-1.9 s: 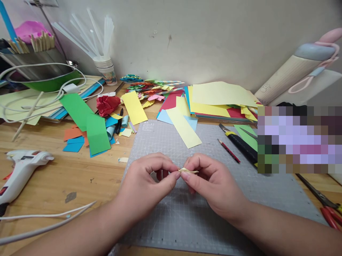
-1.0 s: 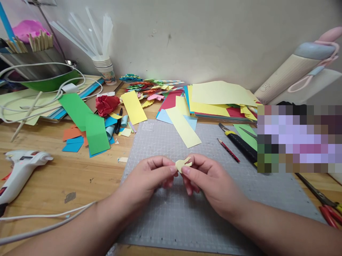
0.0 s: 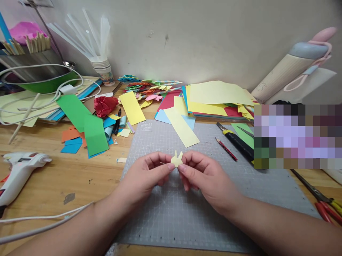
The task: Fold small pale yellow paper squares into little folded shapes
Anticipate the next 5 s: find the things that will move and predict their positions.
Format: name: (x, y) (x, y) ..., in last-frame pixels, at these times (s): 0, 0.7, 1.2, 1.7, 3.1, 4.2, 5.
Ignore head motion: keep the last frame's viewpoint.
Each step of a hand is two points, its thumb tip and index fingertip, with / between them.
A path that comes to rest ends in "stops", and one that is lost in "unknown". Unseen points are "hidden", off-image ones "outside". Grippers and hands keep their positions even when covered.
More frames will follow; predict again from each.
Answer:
small pale yellow folded paper: (176, 161) (174, 163) (175, 163) (177, 167) (176, 167) (178, 168) (178, 159)
left hand: (178, 163)/(174, 166) (178, 164)/(172, 169) (178, 166)/(171, 167) (180, 170)/(173, 173) (168, 169)/(178, 173) (172, 169)/(178, 163) (179, 172)/(171, 165)
right hand: (176, 164)/(181, 171) (172, 171)/(178, 174) (170, 167)/(175, 177) (177, 173)/(191, 182) (178, 165)/(181, 171) (180, 159)/(182, 173) (178, 161)/(182, 177)

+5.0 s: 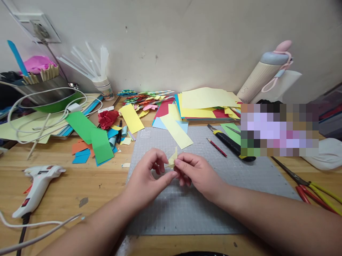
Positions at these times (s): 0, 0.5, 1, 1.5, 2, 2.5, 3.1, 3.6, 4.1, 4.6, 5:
small pale yellow folded paper: (173, 159) (174, 161) (174, 159) (177, 162) (176, 164) (174, 162) (173, 164) (175, 161) (174, 166) (174, 165) (172, 170)
left hand: (174, 169)/(167, 164) (164, 170)/(172, 172) (172, 165)/(167, 164) (176, 168)/(168, 173) (175, 170)/(169, 173) (175, 165)/(169, 172) (174, 167)/(165, 175) (174, 166)/(167, 172) (173, 163)/(167, 170) (170, 164)/(165, 170) (169, 167)/(164, 176)
right hand: (172, 160)/(177, 174) (173, 161)/(178, 171) (172, 160)/(179, 170) (173, 165)/(180, 170) (175, 166)/(184, 172) (173, 165)/(181, 173) (173, 166)/(181, 175) (171, 166)/(176, 170) (170, 169)/(178, 175) (175, 166)/(182, 173) (173, 171)/(180, 176)

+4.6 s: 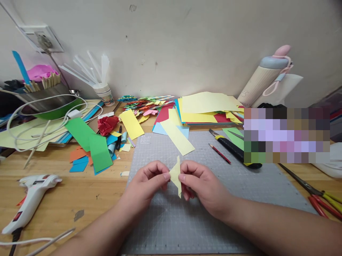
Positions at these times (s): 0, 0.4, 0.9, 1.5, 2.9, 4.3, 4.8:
small pale yellow folded paper: (176, 175) (174, 180) (174, 180) (175, 178) (173, 179) (175, 174) (174, 168)
left hand: (171, 173)/(166, 180) (170, 177)/(165, 187) (170, 171)/(166, 181) (177, 182)/(172, 192) (174, 184)/(169, 195) (175, 179)/(164, 185) (170, 172)/(161, 181)
right hand: (177, 176)/(184, 183) (174, 181)/(182, 187) (175, 183)/(182, 189) (173, 183)/(178, 190) (177, 177)/(181, 189) (174, 178)/(185, 187) (180, 167)/(188, 179)

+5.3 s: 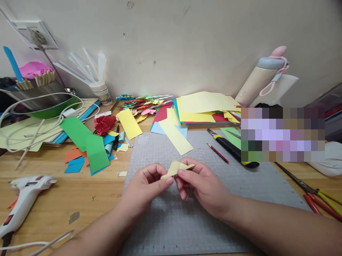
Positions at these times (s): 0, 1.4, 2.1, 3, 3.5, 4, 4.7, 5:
small pale yellow folded paper: (175, 169) (173, 173) (173, 175) (174, 173) (175, 175) (177, 174) (175, 180) (175, 179)
left hand: (174, 178)/(167, 180) (173, 174)/(161, 179) (169, 172)/(160, 179) (173, 177)/(168, 179) (174, 180)/(169, 183) (171, 182)/(174, 186) (168, 185)/(175, 186) (167, 186)/(174, 188)
right hand: (176, 170)/(181, 179) (171, 178)/(177, 185) (169, 184)/(174, 186) (174, 176)/(176, 186) (173, 181)/(180, 188) (175, 178)/(181, 186) (177, 182)/(181, 191) (176, 181)/(181, 192)

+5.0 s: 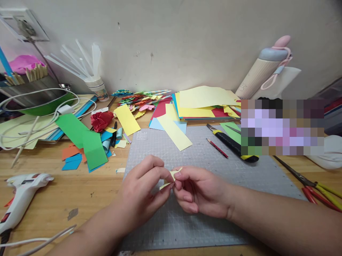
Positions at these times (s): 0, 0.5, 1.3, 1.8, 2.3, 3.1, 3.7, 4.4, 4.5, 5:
left hand: (165, 181)/(172, 183) (165, 180)/(170, 184) (164, 181)/(172, 184) (167, 182)/(176, 185) (166, 184)/(175, 186) (170, 171)/(163, 177) (171, 174)/(159, 178) (170, 170)/(160, 171) (170, 169)/(160, 168) (175, 177)/(165, 183)
right hand: (175, 177)/(180, 188) (172, 174)/(178, 187) (172, 173)/(179, 187) (173, 174)/(180, 190) (177, 170)/(181, 187) (172, 174)/(176, 187) (168, 181)/(175, 186) (170, 181)/(179, 188) stops

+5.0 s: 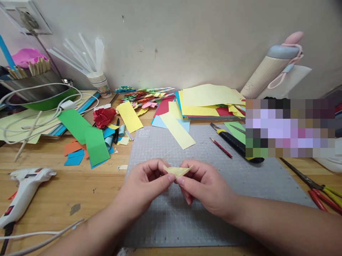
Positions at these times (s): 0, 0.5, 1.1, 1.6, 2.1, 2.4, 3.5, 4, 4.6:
left hand: (179, 176)/(169, 181) (177, 178)/(166, 186) (176, 171)/(165, 180) (177, 174)/(167, 180) (177, 176)/(168, 187) (176, 171)/(169, 179) (178, 171)/(169, 168) (178, 172)/(171, 175) (175, 170)/(166, 177)
right hand: (174, 177)/(183, 186) (175, 182)/(182, 189) (174, 178)/(181, 184) (174, 178)/(183, 185) (174, 182)/(184, 187) (177, 173)/(180, 185) (178, 171)/(182, 184) (177, 170)/(182, 184) (178, 176)/(181, 188)

